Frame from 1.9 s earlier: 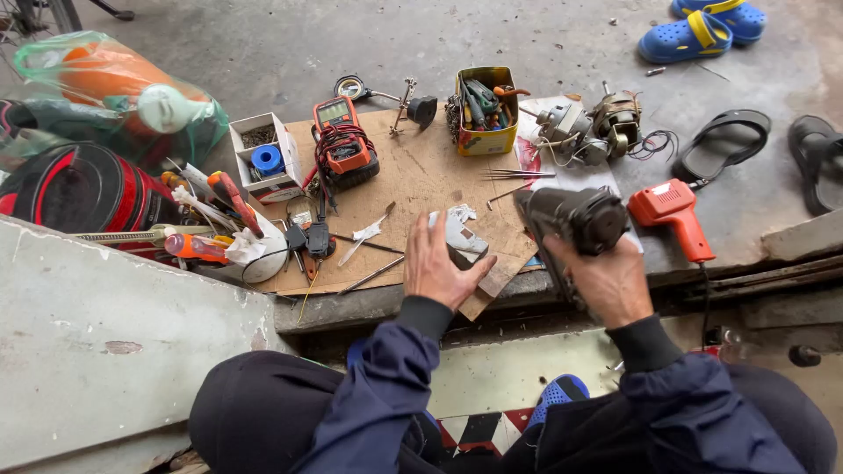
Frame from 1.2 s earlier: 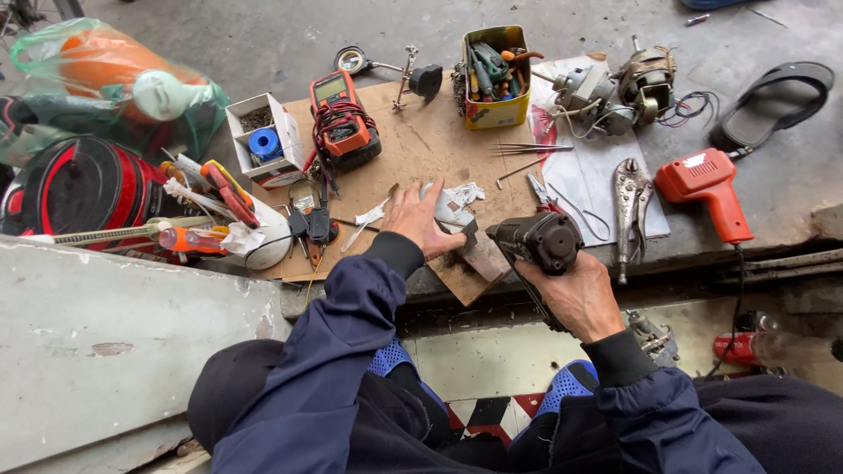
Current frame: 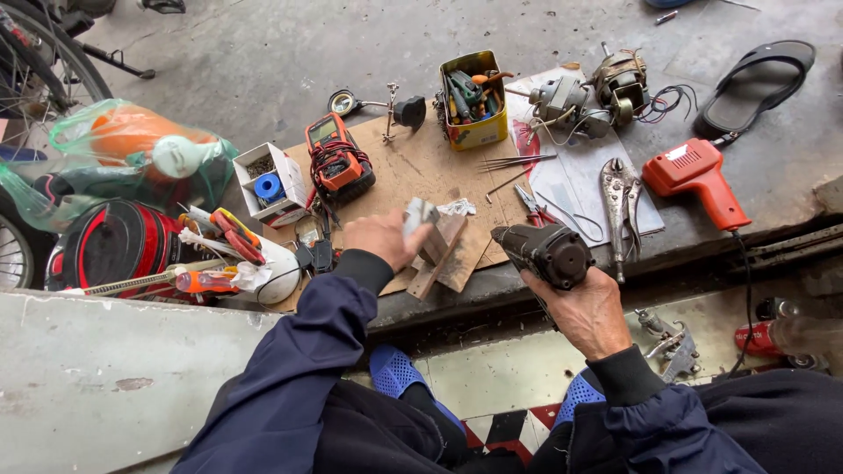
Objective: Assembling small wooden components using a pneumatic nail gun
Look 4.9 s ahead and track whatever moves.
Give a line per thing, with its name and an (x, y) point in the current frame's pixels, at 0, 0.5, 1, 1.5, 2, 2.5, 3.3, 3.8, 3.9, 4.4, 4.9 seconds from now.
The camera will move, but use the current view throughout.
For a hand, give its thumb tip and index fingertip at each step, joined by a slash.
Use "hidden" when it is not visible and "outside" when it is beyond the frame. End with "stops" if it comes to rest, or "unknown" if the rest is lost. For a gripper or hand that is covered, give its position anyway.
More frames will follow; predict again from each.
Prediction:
dark pneumatic nail gun: (545, 253) (583, 243) (557, 246) (539, 255) (510, 252) (492, 219) (506, 214) (525, 208) (520, 211) (484, 207) (487, 207)
wooden block and board assembly: (440, 245) (439, 224) (424, 223) (417, 225) (443, 256) (429, 254) (424, 252) (430, 252) stops
left hand: (430, 228)/(399, 229) (393, 229)/(389, 250) (390, 248)/(402, 274) (379, 260)/(410, 262) (426, 299)/(457, 302) (401, 287)/(443, 291) (399, 282)/(440, 287) (409, 278)/(441, 287) (409, 278)/(440, 287) (413, 276)/(449, 290) (415, 278)/(451, 290)
right hand: (525, 274)/(549, 296) (555, 269)/(570, 260) (532, 272)/(551, 300) (515, 288)/(535, 295) (491, 280)/(504, 279) (504, 258)/(480, 240) (518, 260)/(495, 245) (567, 230)/(516, 237) (539, 252)/(517, 240) (484, 239)/(486, 224) (487, 238)/(495, 226)

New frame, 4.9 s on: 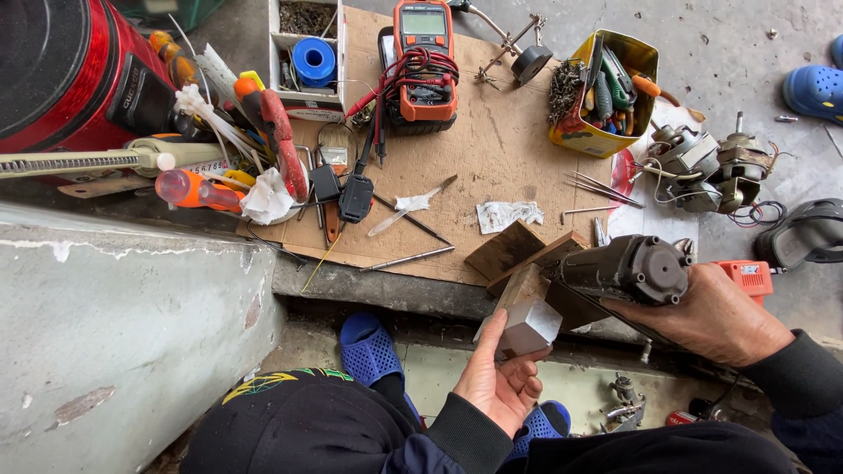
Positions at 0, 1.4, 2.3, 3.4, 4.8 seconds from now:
dark pneumatic nail gun: (624, 270) (630, 292) (643, 284) (602, 265) (621, 301)
right hand: (612, 307)/(617, 293) (604, 331)/(614, 322) (665, 325)/(618, 315) (580, 306)/(587, 286) (606, 336)/(614, 322)

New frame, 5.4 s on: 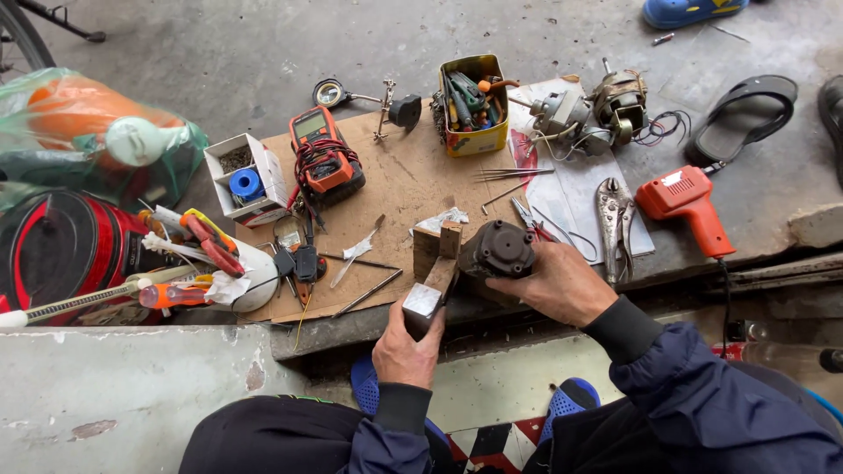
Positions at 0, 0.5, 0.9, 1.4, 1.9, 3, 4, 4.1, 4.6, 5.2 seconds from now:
dark pneumatic nail gun: (497, 252) (504, 252) (496, 234) (499, 234) (485, 238) (522, 250) (500, 232) stops
wooden block and board assembly: (439, 270) (439, 268) (440, 266) (443, 265) (441, 264) (447, 252) (437, 243) stops
left hand: (442, 313)/(410, 294) (444, 309)/(413, 291) (450, 305)/(417, 287) (453, 305)/(419, 287) (453, 305)/(419, 286) (411, 291)/(425, 305) (410, 314)/(422, 324) (432, 305)/(396, 281) (448, 289)/(422, 262) (446, 297)/(423, 269)
right hand: (492, 283)/(497, 260) (495, 282)/(504, 264) (486, 273)/(502, 272) (490, 270)/(508, 274) (476, 269)/(494, 259) (506, 280)/(520, 266) (485, 263)/(517, 273) (484, 260)/(510, 269) (483, 265)/(511, 278) (477, 265)/(507, 277)

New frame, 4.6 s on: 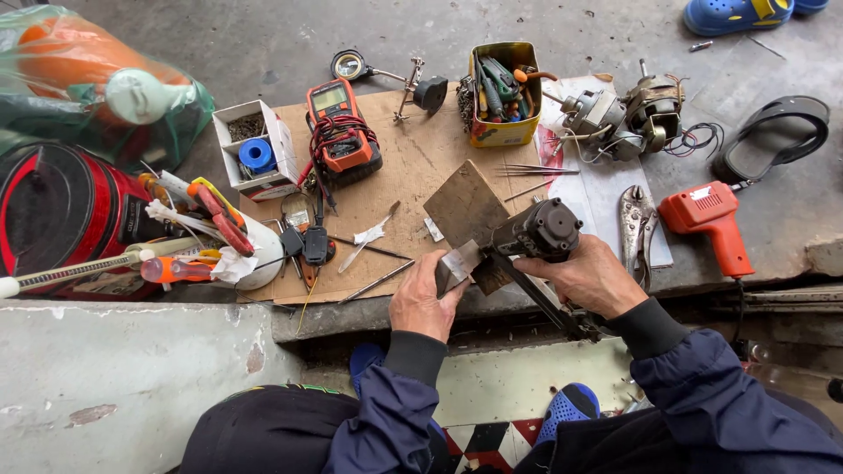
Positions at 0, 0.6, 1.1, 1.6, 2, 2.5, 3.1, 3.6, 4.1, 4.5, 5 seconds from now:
dark pneumatic nail gun: (539, 233) (533, 231) (517, 233) (511, 230) (520, 229) (519, 230) (512, 230) (515, 234) (519, 232) (517, 232) (531, 232)
wooden block and board assembly: (470, 237) (467, 237) (464, 239) (460, 236) (460, 237) (457, 239) stops
left hand: (470, 286)/(446, 255) (467, 294)/(446, 263) (465, 302)/(450, 265) (468, 300)/(449, 264) (462, 303)/(442, 268) (460, 306)/(440, 270) (460, 304)/(439, 269) stops
right hand: (515, 266)/(544, 282) (510, 266)/(541, 281) (499, 254)/(531, 265) (495, 256)/(523, 265) (495, 265)/(536, 284) (495, 268)/(533, 284) (498, 263)/(522, 272) (493, 271)/(527, 291) (496, 272)/(528, 286) (495, 272)/(519, 282) (499, 268)/(533, 285)

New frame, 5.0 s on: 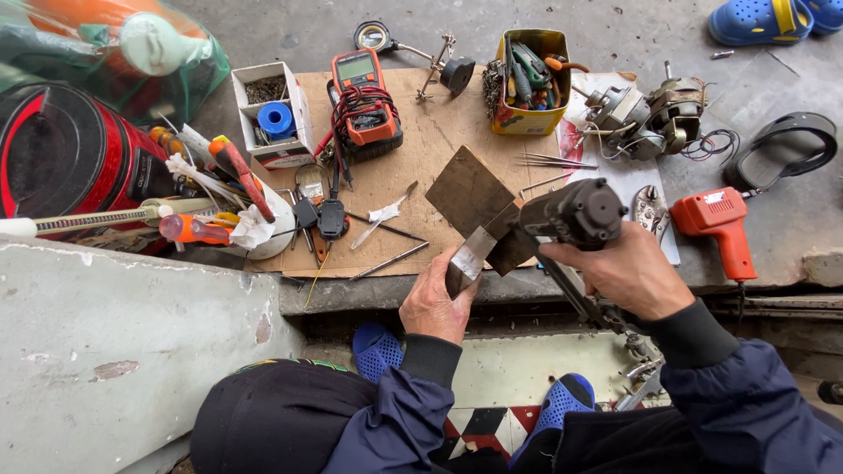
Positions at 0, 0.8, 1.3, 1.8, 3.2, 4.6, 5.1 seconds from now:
dark pneumatic nail gun: (570, 219) (601, 227) (563, 229) (558, 230) outside (678, 174) (678, 175)
wooden block and board assembly: (478, 224) (483, 228) (483, 223) (482, 224) (489, 231) (444, 189) (453, 202)
left hand: (480, 283)/(456, 252) (477, 284)/(447, 260) (479, 296)/(463, 261) (479, 299)/(464, 262) (479, 276)/(451, 253) (373, 164)/(375, 167) (387, 160)/(388, 166)
right hand: (535, 252)/(567, 271) (562, 251)/(589, 274) (533, 259)/(563, 276) (532, 262)/(561, 279) (826, 166)/(817, 192) (639, 198)/(655, 217) (641, 198)/(656, 231)

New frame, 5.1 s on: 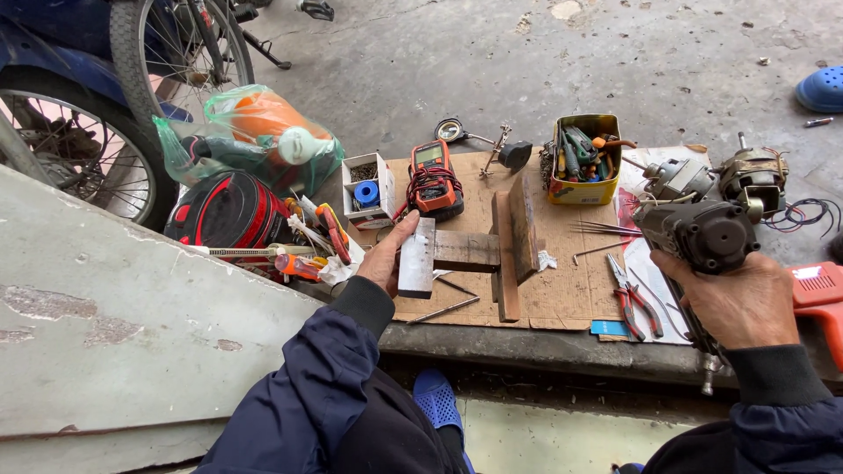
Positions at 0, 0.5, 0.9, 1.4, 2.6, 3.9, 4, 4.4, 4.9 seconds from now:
dark pneumatic nail gun: (695, 236) (696, 235) (695, 236) (689, 237) (596, 288) (580, 374) (587, 371) (604, 381) (606, 381)
wooden block and board assembly: (474, 252) (479, 259) (489, 261) (514, 262) (522, 296) (557, 319) (557, 320) (548, 333) (555, 333)
left hand: (418, 215)/(425, 222) (429, 224)/(429, 232) (442, 245)/(441, 246) (446, 264)/(454, 235) (528, 279)/(512, 263) (580, 314)/(559, 290) (580, 316)/(560, 290) (581, 322)/(556, 297) (585, 320)/(553, 296)
right hand: (657, 256)/(682, 291) (654, 256)/(679, 288) (654, 258)/(678, 291) (648, 263)/(683, 277) (561, 316)/(589, 336) (550, 385)/(563, 410) (553, 382)/(566, 411) (565, 385)/(579, 412) (575, 388)/(585, 405)

